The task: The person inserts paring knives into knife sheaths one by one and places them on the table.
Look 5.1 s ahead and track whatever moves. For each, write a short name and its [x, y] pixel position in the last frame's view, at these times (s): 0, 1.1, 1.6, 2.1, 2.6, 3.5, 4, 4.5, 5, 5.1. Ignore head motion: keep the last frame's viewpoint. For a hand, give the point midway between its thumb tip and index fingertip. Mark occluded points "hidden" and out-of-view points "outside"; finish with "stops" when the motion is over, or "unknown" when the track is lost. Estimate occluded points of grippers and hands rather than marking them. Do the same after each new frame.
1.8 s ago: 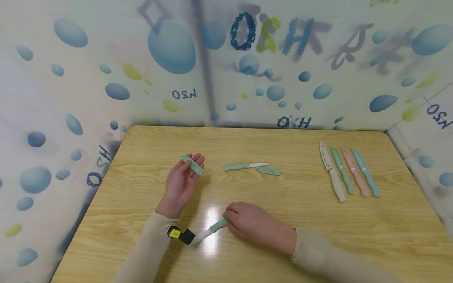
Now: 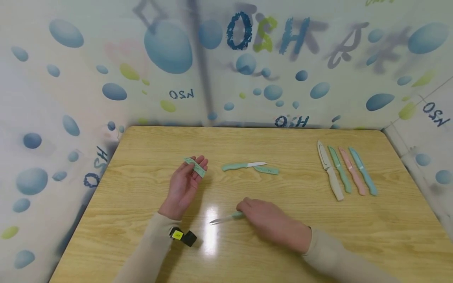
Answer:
green-handled paring knife: [236, 215] [262, 197] [263, 196] [264, 194] [263, 195] [262, 196] [262, 194] [260, 193] stops
green knife sheath: [196, 167] [212, 170] [221, 173] [228, 176] [230, 176] [233, 177] [236, 177] stops
left hand: [190, 159] [208, 162] [217, 166] [224, 170] [226, 170] [230, 171] [232, 172] [234, 173] [236, 172] [235, 169]
right hand: [242, 214] [259, 200] [261, 198] [261, 197] [260, 199] [259, 199] [258, 198] [257, 197] stops

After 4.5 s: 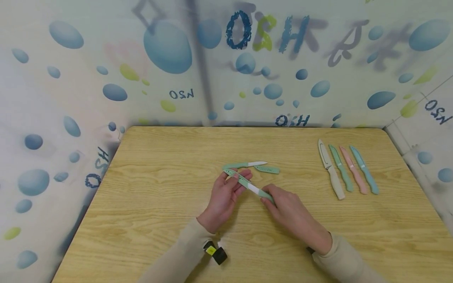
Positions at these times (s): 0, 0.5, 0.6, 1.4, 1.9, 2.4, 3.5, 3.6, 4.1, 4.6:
green-handled paring knife: [260, 193] [261, 191] [260, 189] [261, 189] [260, 189] [260, 188] [265, 189] [266, 187] [297, 180] [330, 169]
green knife sheath: [237, 177] [239, 176] [238, 175] [240, 175] [245, 177] [247, 178] [253, 180] [254, 175] [287, 167] [320, 155]
left hand: [235, 172] [236, 171] [235, 169] [236, 167] [240, 170] [242, 170] [247, 171] [247, 171] [231, 171] [210, 166]
right hand: [258, 197] [258, 195] [258, 194] [259, 195] [258, 194] [259, 193] [264, 194] [267, 192] [295, 184] [326, 173]

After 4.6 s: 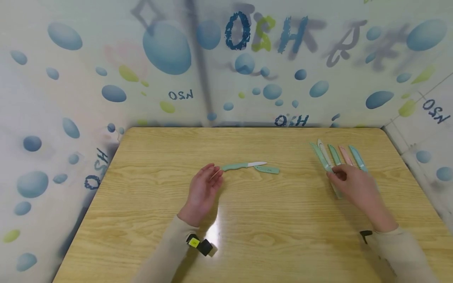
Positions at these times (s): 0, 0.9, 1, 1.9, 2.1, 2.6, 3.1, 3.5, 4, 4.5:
green-handled paring knife: [329, 169] [366, 165] [368, 165] [375, 170] stops
green knife sheath: [320, 155] [358, 153] [360, 153] [366, 158] stops
left hand: [210, 166] [189, 164] [188, 165] [179, 166] [180, 165] [179, 163] [190, 158] [204, 158] [234, 157] [260, 165]
right hand: [326, 173] [367, 168] [369, 168] [377, 174] [376, 175] [379, 172] [353, 167] [330, 172] [317, 175] [313, 175]

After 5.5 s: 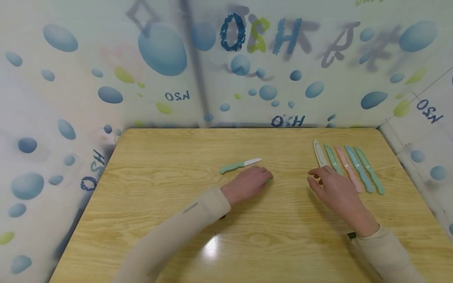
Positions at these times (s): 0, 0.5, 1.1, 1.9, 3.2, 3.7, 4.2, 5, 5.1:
green knife sheath: [263, 177] [257, 182] [253, 173] [249, 162] [207, 161] [200, 163] stops
left hand: [266, 180] [255, 175] [254, 173] [247, 165] [207, 157] [199, 158] stops
right hand: [306, 177] [304, 177] [305, 179] [301, 179] [266, 178] [242, 177] [229, 173] [233, 179] [233, 181]

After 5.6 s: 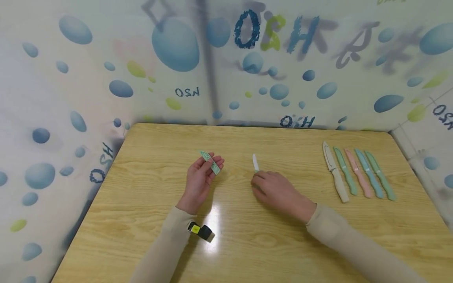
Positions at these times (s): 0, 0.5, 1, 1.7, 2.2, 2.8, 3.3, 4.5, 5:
green-handled paring knife: [258, 173] [256, 175] [256, 175] [263, 176] [263, 184] stops
green knife sheath: [211, 163] [211, 163] [211, 163] [214, 164] [223, 166] [230, 167] [233, 167] [239, 168] [240, 169]
left hand: [209, 156] [209, 157] [209, 158] [213, 158] [221, 160] [228, 162] [231, 162] [238, 165] [239, 166]
right hand: [249, 187] [251, 177] [254, 179] [263, 180] [261, 187] [259, 192] stops

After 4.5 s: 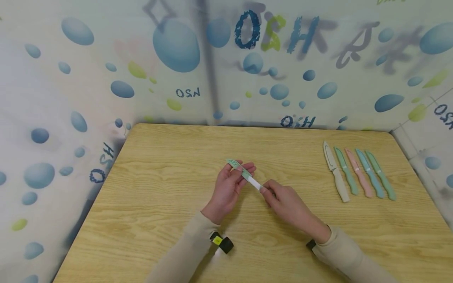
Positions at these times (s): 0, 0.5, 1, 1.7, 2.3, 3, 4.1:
green-handled paring knife: [261, 189] [261, 187] [261, 187] [260, 186] [260, 186] [261, 183] [301, 171]
green knife sheath: [239, 168] [240, 169] [243, 171] [244, 172] [246, 175] [247, 172] [292, 155]
left hand: [238, 165] [240, 166] [242, 167] [239, 165] [242, 168] [241, 165] [230, 159]
right hand: [258, 192] [257, 191] [257, 190] [255, 188] [257, 189] [262, 187] [298, 177]

